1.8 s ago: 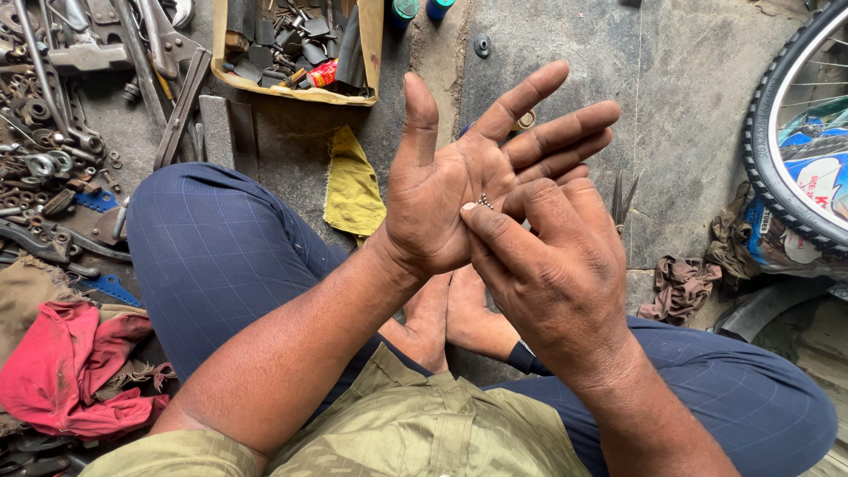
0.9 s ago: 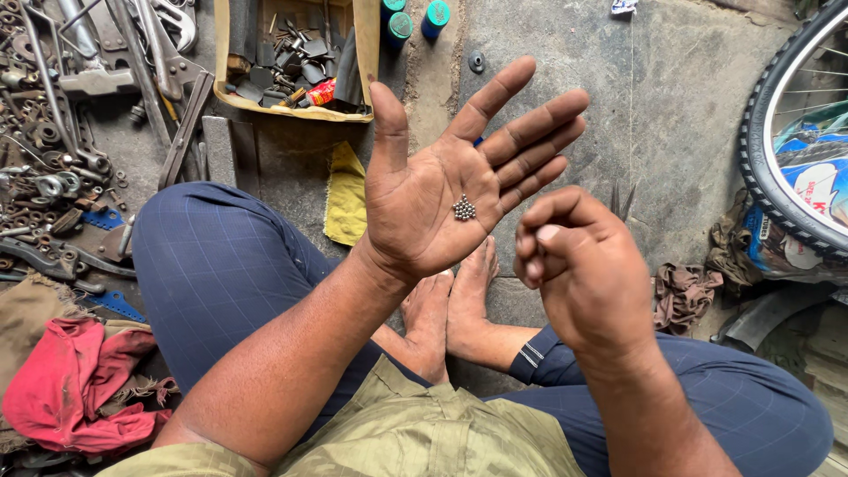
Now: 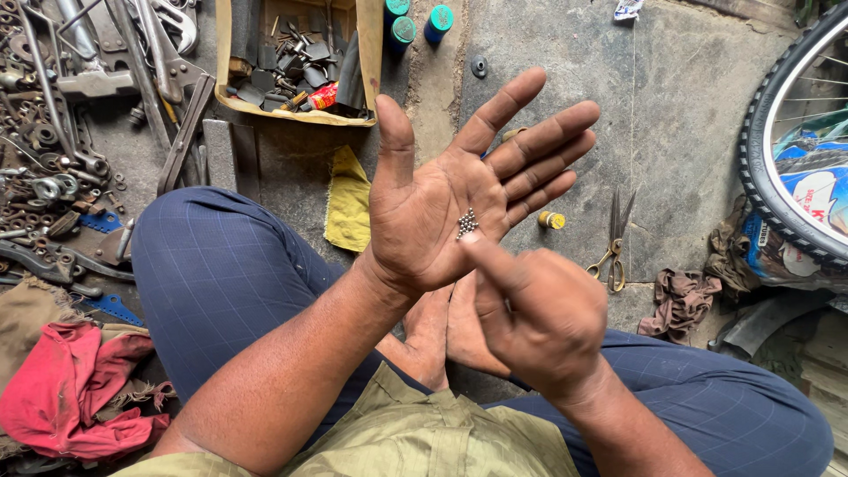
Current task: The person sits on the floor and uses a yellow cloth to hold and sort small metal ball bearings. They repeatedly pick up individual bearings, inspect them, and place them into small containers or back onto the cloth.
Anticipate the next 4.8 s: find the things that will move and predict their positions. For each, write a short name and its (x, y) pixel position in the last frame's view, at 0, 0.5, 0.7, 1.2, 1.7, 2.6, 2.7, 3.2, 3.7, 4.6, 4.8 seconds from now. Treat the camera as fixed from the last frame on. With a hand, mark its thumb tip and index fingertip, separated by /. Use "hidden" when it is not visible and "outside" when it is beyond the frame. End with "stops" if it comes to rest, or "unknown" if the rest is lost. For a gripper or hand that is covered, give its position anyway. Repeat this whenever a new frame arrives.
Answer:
left hand: (371, 106)/(535, 78) (387, 110)/(546, 86) (387, 109)/(546, 85) (393, 112)/(545, 92) (394, 115)/(546, 95) (390, 113)/(545, 91) (386, 110)/(543, 84) (382, 102)/(541, 81) (383, 104)/(541, 80) (377, 103)/(536, 81) (376, 102)/(542, 76)
right hand: (482, 262)/(475, 235) (483, 246)/(490, 213) (482, 243)/(491, 212) (482, 243)/(490, 212) (485, 236)/(492, 217) (516, 225)/(516, 213) (545, 223)/(545, 216) (544, 233)/(534, 211) (485, 259)/(469, 228) (489, 260)/(473, 232) (495, 254)/(479, 226)

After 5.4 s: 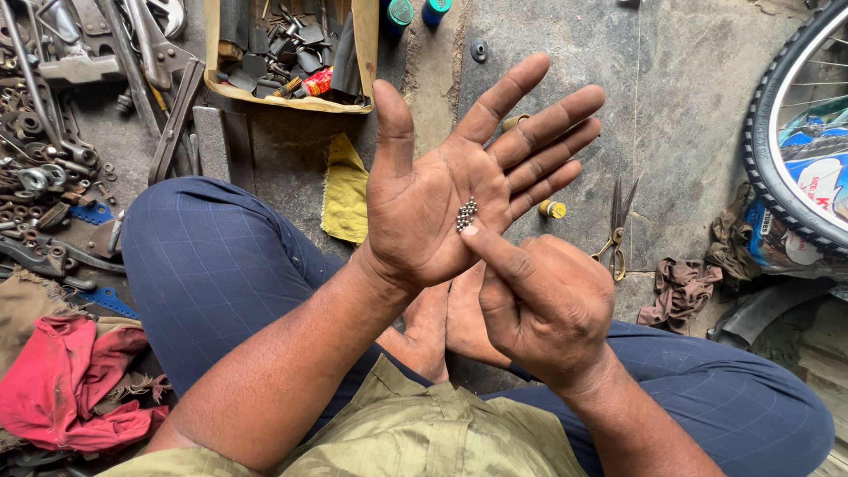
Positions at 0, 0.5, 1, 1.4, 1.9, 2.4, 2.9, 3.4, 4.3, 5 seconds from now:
left hand: (369, 92)/(538, 68) (368, 95)/(536, 64) (379, 100)/(538, 78) (390, 105)/(545, 91) (387, 100)/(552, 84) (374, 95)/(539, 71) (373, 91)/(538, 64) stops
right hand: (492, 254)/(474, 226) (529, 227)/(520, 207) (483, 231)/(493, 202) (483, 234)/(494, 208) (488, 233)/(497, 210) (534, 226)/(532, 215) (541, 235)/(526, 216) (485, 255)/(465, 226) (531, 232)/(523, 205) (527, 234)/(523, 206)

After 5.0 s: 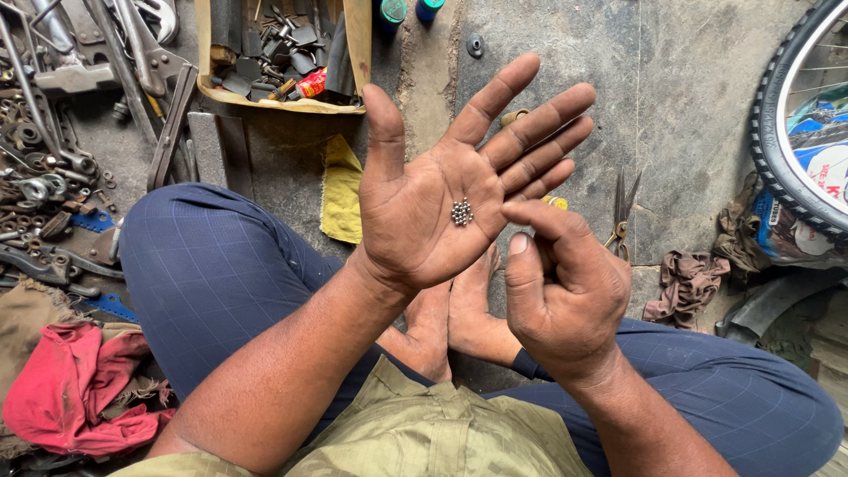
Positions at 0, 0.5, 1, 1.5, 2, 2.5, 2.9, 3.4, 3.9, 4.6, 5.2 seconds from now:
left hand: (359, 97)/(528, 64) (364, 103)/(535, 77) (384, 108)/(538, 91) (375, 101)/(542, 78) (355, 95)/(525, 61) (354, 96)/(522, 61) (344, 99)/(521, 61) (345, 101)/(528, 62) (357, 103)/(530, 77) (365, 98)/(540, 81) (373, 101)/(529, 81)
right hand: (517, 235)/(512, 207) (486, 234)/(493, 209) (480, 234)/(488, 211) (486, 231)/(493, 212) (568, 227)/(565, 223) (472, 247)/(463, 208) (459, 274)/(448, 243) (486, 252)/(477, 222) (481, 247)/(466, 209) (520, 237)/(509, 213) (474, 241)/(476, 219)

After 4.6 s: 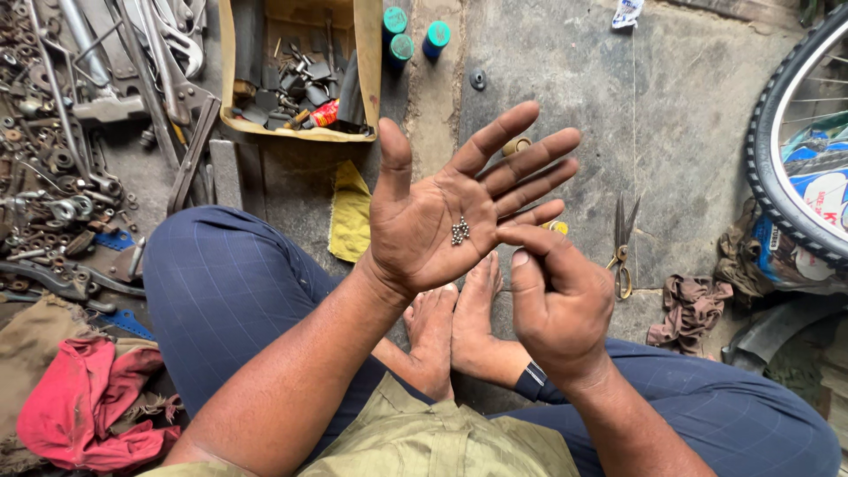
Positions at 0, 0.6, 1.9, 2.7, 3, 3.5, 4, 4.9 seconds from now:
left hand: (372, 124)/(531, 107) (380, 126)/(522, 107) (381, 124)/(526, 106) (373, 123)/(516, 96) stops
right hand: (516, 249)/(506, 227) (473, 253)/(475, 232) (507, 232)/(497, 226) (545, 220)/(516, 236) (536, 227)/(511, 231) (524, 244)/(511, 233) (530, 237)/(518, 232) (479, 248)/(468, 216)

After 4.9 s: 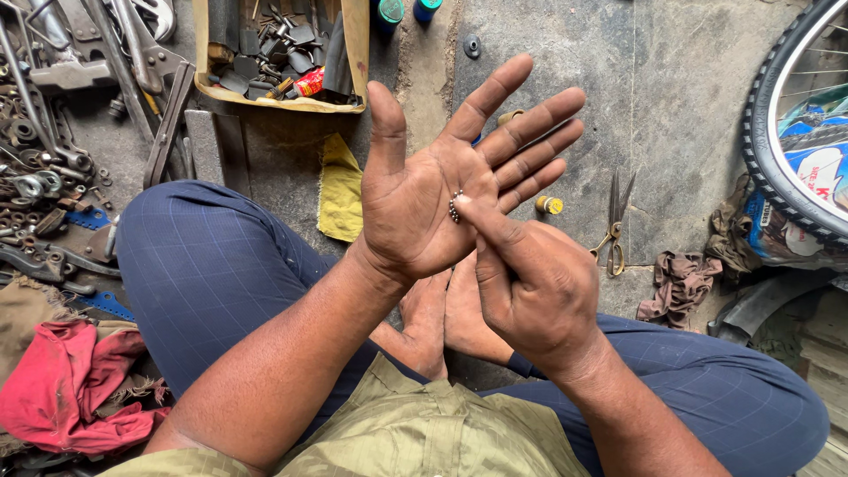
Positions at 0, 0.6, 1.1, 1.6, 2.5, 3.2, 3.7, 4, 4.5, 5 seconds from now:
left hand: (365, 94)/(522, 63) (359, 92)/(523, 60) (356, 92)/(524, 63) (366, 100)/(527, 78) (376, 99)/(534, 78) (356, 92)/(517, 66) (366, 97)/(526, 73) (348, 97)/(512, 63) stops
right hand: (478, 233)/(467, 199) (476, 248)/(456, 224) (489, 239)/(479, 223) (471, 233)/(477, 212) (464, 232)/(470, 213) (536, 232)/(521, 218) (476, 237)/(462, 199) (474, 245)/(457, 215) (494, 254)/(480, 239) (486, 246)/(471, 225)

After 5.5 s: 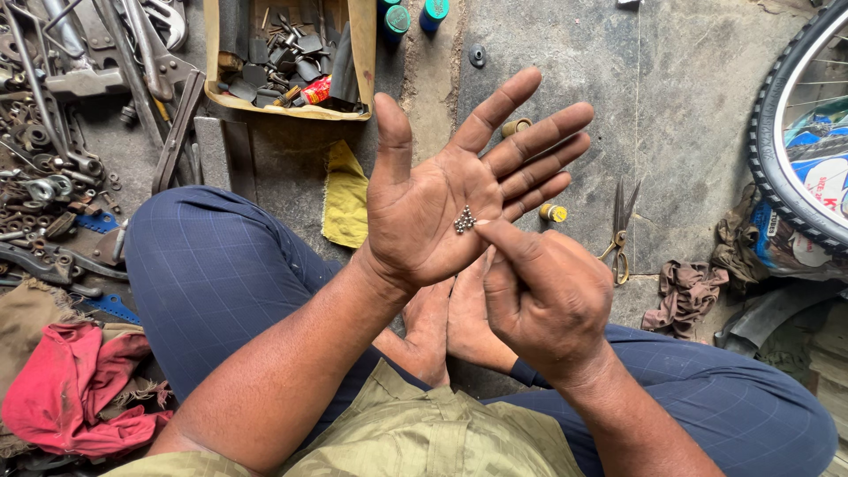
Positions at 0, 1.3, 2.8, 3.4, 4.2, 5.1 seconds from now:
right hand: (496, 243)/(485, 221) (568, 211)/(543, 219) (499, 255)/(494, 224) (479, 260)/(457, 228) (502, 244)/(495, 210) (499, 256)/(484, 227)

